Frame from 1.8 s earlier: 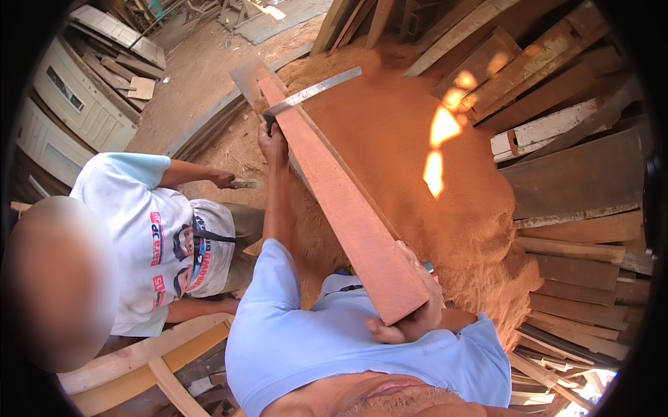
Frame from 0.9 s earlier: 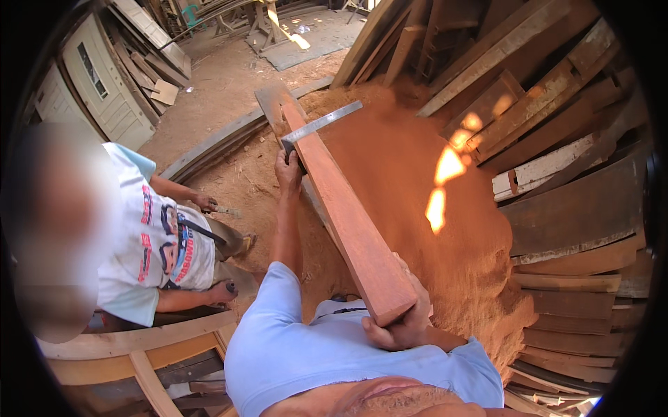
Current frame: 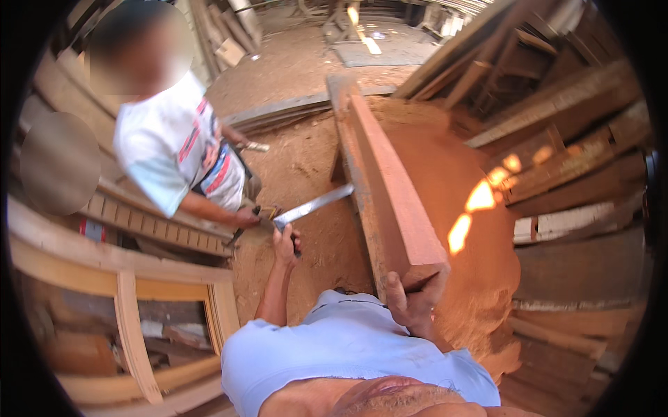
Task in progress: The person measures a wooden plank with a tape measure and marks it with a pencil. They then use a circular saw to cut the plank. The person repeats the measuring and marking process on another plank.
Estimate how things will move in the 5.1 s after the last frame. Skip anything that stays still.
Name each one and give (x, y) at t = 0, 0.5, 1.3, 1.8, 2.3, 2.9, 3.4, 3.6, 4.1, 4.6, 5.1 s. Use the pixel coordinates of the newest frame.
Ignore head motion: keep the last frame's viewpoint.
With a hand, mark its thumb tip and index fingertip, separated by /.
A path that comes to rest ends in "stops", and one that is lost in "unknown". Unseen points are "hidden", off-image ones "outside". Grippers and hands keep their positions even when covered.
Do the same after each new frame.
reddish wooden plank: (388, 177) (382, 166) (362, 206) (365, 222) (365, 223) (349, 215) (351, 204) (352, 208) (349, 211) (346, 213) (345, 206)
metal try square: (307, 208) (451, 265) (421, 319) (437, 275) (463, 333) hidden hidden hidden hidden hidden hidden
left hand: (289, 225)/(289, 226) (366, 221)/(406, 226) (352, 261)/(385, 272) (350, 273)/(392, 286) (349, 278)/(376, 297) (335, 272)/(364, 287) (342, 268)/(369, 275) (342, 268)/(370, 274) (337, 266)/(366, 280) (331, 271)/(361, 286) (332, 268)/(364, 282)
right hand: (389, 279)/(425, 252) (370, 272)/(419, 234) (394, 265)/(386, 277) (428, 264)/(424, 260) (459, 330)/(460, 330) (451, 327)/(458, 329) (366, 266)/(355, 238) (385, 230)/(376, 220) (422, 291)/(431, 289) (419, 301)/(426, 304) (419, 300)/(418, 305)

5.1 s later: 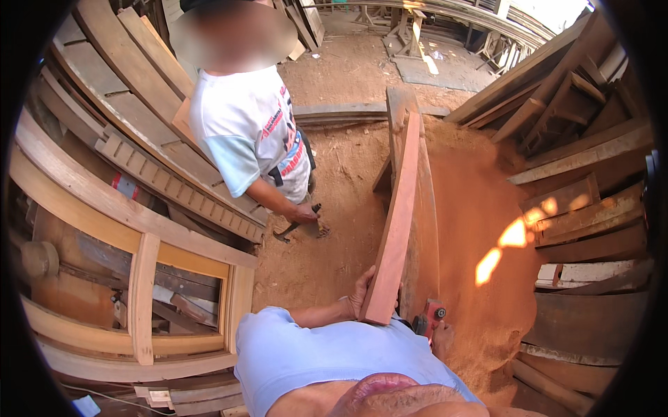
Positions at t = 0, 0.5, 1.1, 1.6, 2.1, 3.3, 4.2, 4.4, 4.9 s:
reddish wooden plank: (401, 208) (403, 212) (405, 216) (401, 213) (401, 210) (405, 241) (418, 242) (409, 244) (407, 241)
left hand: (375, 266)/(401, 287) (372, 266)/(400, 287) (372, 267)/(399, 286) (371, 265)/(400, 286) (371, 263)/(398, 286) (382, 309)/(369, 294) (376, 314)/(367, 298) (358, 308)/(350, 290) (361, 301)/(351, 278)
right hand: (440, 321)/(437, 327) (440, 322)/(440, 326) (441, 323)/(441, 328) (441, 325)/(441, 328) (438, 323)/(438, 328) (445, 361)/(442, 364) (427, 367)/(427, 370) (432, 371)/(428, 374) (418, 389)/(427, 392)

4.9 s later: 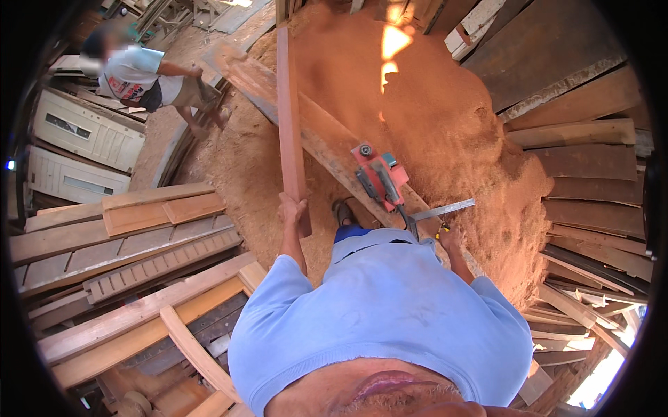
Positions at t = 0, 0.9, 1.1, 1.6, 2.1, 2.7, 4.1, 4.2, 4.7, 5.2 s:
reddish wooden plank: (289, 130) (299, 133) (293, 129) (287, 123) (287, 123) (287, 123) (278, 159) (279, 159) (280, 158) (287, 148)
yellow and black tape measure: (443, 231) (444, 180) (380, 156) (332, 183) (356, 131) (355, 125) (333, 178) (333, 178) (334, 176) (330, 157)
left hand: (306, 203)/(283, 196) (326, 198)/(314, 185) (342, 192)/(342, 186) (331, 190)/(329, 188) (304, 162)/(305, 163) (304, 165)/(304, 168) (287, 207)/(300, 204) (287, 206)/(300, 203) (288, 205)/(300, 202) (299, 208)/(308, 207)
right hand: (440, 229)/(453, 225) (446, 175)/(442, 179) (380, 162)/(384, 160) (331, 193)/(336, 180) (364, 140)/(353, 130) (363, 139)/(352, 130) (338, 186)/(336, 176) (339, 186)/(337, 176) (341, 186)/(337, 174) (336, 164)/(331, 155)

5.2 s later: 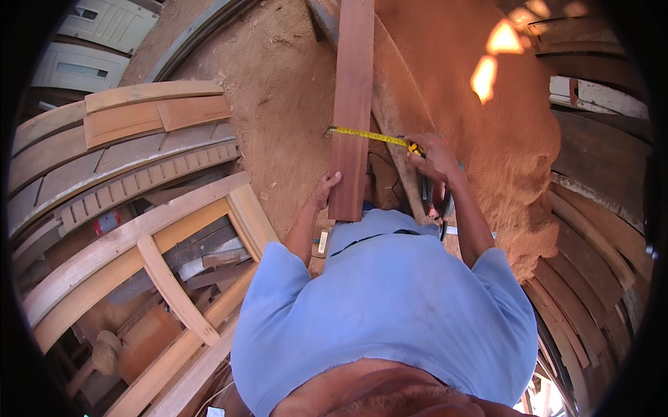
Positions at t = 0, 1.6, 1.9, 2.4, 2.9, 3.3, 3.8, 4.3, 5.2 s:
reddish wooden plank: (353, 96) (355, 89) (353, 84) (345, 129) (355, 145) (353, 143) (352, 143) (353, 136) (363, 109)
yellow and black tape measure: (415, 150) (416, 80) (425, 96) (446, 82) (429, 61) (431, 62) (432, 63) (451, 73) (443, 266)
left hand: (340, 173)/(346, 169) (335, 83)/(323, 89) (343, 91)/(339, 93) (323, 167)/(321, 165) (328, 197)/(328, 192) (327, 196)/(328, 193) (327, 196)/(328, 193) (327, 186)/(328, 184) (326, 169)/(325, 168)
right hand: (412, 156)/(409, 139) (412, 90)/(410, 77) (419, 104)/(418, 91) (440, 90)/(442, 78) (427, 69)/(429, 59) (429, 70)/(429, 59) (429, 71)/(429, 60) (445, 82)/(453, 66) (447, 253)/(459, 254)

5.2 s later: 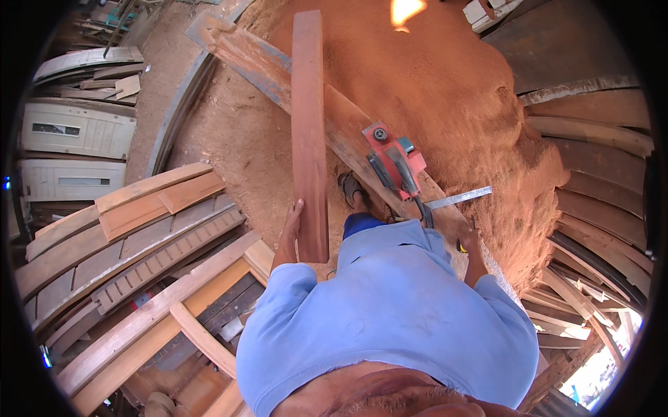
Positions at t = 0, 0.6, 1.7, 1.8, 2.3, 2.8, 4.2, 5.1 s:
reddish wooden plank: (309, 136) (310, 140) (321, 143) (325, 145) (323, 143) (324, 145) (330, 176) (330, 176)
black power cord of the planer: (421, 211) (421, 211) (421, 211) (421, 211) (421, 211) (421, 211) (421, 211) (396, 256)
left hand: (298, 199)/(303, 199) (320, 218)/(318, 216) (357, 243)/(334, 237) (355, 243)/(332, 237) (355, 233)/(337, 218) (351, 233)/(343, 211) (379, 290)/(381, 290) (385, 283)/(399, 272)
right hand: (458, 231)/(473, 227) (442, 193)/(448, 183) (393, 174)/(398, 160) (394, 173)/(398, 159) (394, 171)/(401, 160) (412, 174)/(425, 160) (429, 189)/(431, 179) (410, 210)/(416, 217)

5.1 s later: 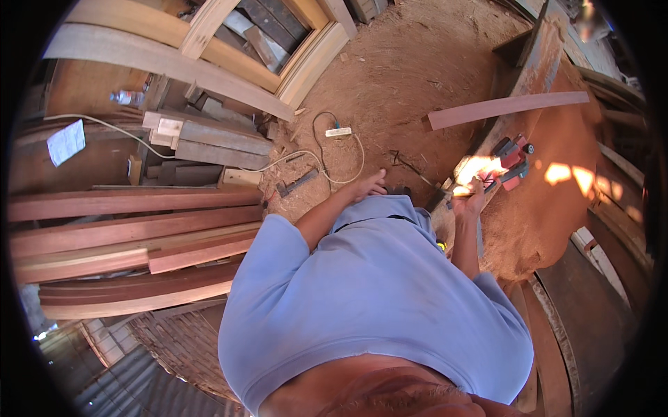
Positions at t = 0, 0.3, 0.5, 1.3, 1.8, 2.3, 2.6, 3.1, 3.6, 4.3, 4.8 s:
black power cord of the planer: (420, 175) (416, 177) (381, 156) (323, 206) (352, 210) (328, 243) (359, 207) (321, 242) (337, 233) (332, 226) (330, 213)
white power strip: (338, 131) (338, 131) (338, 131) (338, 131) (338, 131) (338, 131) (338, 168) (318, 175) (336, 149) (345, 141) (340, 199)
left hand: (382, 170)/(385, 183) (372, 131)/(395, 141) (335, 121)/(344, 120) (271, 179)/(286, 172) (345, 236)/(356, 242) (298, 203)/(313, 203) (354, 242)/(363, 245) (296, 209)/(308, 213) (306, 232)/(325, 234) (334, 241)/(333, 235) (301, 237)/(314, 234)
right hand: (477, 181)/(473, 188) (460, 193)/(453, 196) (456, 191)/(453, 193) (356, 237)/(355, 238) (333, 166)/(324, 179) (343, 212)/(337, 225) (338, 165)/(331, 174) (329, 219)/(326, 231) (301, 216)/(303, 227) (314, 203)/(311, 208) (316, 252)/(317, 242)

